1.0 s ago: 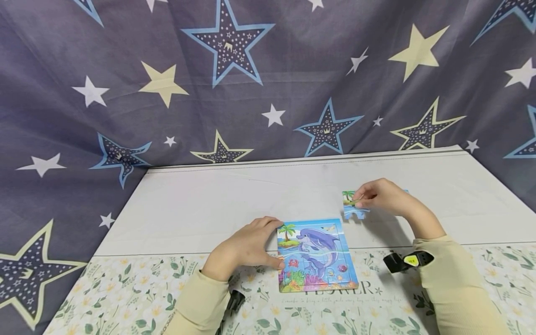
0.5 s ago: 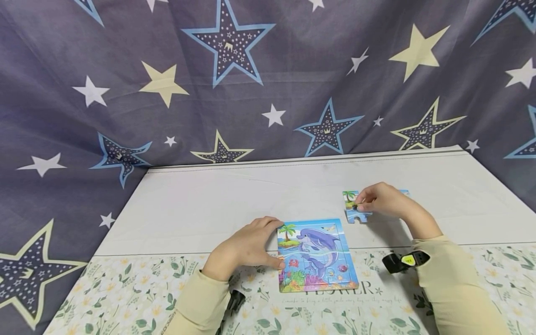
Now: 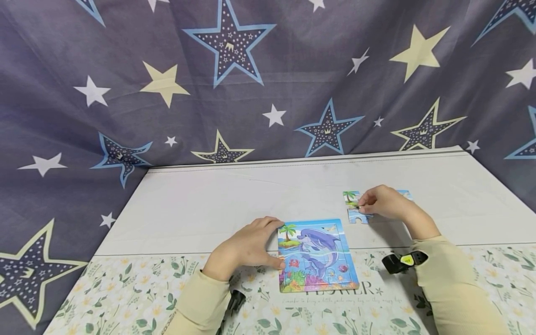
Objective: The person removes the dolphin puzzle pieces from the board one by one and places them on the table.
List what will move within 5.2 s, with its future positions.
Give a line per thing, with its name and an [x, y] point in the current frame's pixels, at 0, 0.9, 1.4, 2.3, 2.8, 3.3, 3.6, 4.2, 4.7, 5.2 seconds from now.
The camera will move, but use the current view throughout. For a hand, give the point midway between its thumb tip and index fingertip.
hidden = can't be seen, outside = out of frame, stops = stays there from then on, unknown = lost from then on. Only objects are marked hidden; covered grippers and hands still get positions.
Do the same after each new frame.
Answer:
right hand: [352, 208] [347, 206] [332, 210] [313, 227] [307, 236] [304, 244] stops

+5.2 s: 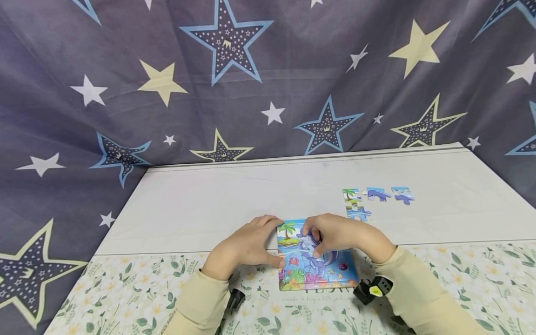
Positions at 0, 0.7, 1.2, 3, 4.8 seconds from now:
puzzle piece with dolphin belly: [311, 247] [312, 245] [312, 248] [360, 219] [385, 214]
right hand: [302, 245] [304, 247] [303, 242] [352, 206] [375, 203]

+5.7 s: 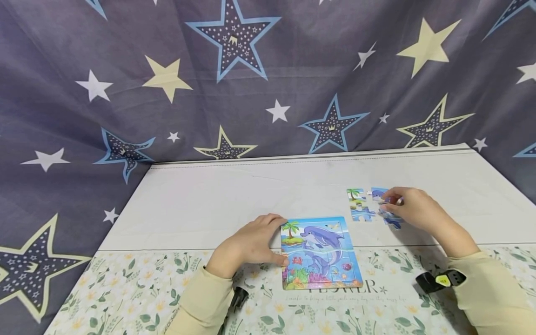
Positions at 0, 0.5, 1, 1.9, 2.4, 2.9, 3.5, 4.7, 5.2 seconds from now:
blue puzzle piece with dolphin tail: [337, 246] [337, 246] [337, 246] [337, 246] [336, 246] [334, 247] [334, 247] [342, 235] [363, 219]
right hand: [374, 203] [356, 207] [340, 219] [326, 243] [326, 248] [326, 247] [325, 247] [336, 228] [356, 214]

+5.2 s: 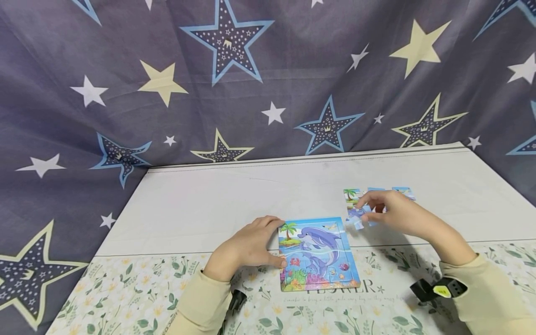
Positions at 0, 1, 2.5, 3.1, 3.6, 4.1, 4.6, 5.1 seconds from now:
blue puzzle piece with dolphin tail: [359, 219] [397, 207] [413, 213] stops
right hand: [352, 214] [390, 199] [407, 206] [408, 208] [405, 202] [381, 202] [352, 214] [327, 230]

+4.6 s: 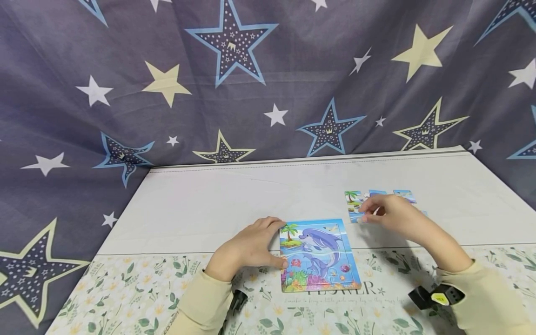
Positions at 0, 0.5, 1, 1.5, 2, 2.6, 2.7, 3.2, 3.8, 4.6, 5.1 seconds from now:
puzzle piece with red fish and coral: [297, 272] [297, 272] [297, 272] [297, 272] [296, 271] [296, 272] [296, 271] [297, 269] [297, 269] [307, 262] [324, 247]
right hand: [354, 216] [329, 231] [305, 253] [296, 265] [291, 268] [291, 267] [291, 266] [294, 259] [295, 256] [304, 249] [320, 233]

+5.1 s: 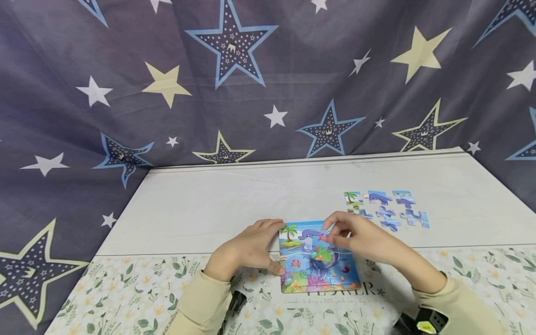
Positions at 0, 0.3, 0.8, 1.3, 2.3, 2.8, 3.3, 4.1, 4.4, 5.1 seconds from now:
puzzle piece with red fish and coral: [323, 248] [332, 240] [345, 228] [353, 225] [363, 230] [363, 232] [364, 234] hidden hidden [363, 234]
right hand: [320, 234] [330, 227] [343, 215] [349, 213] [356, 219] [355, 226] [354, 225] [334, 233] [324, 242] [309, 263]

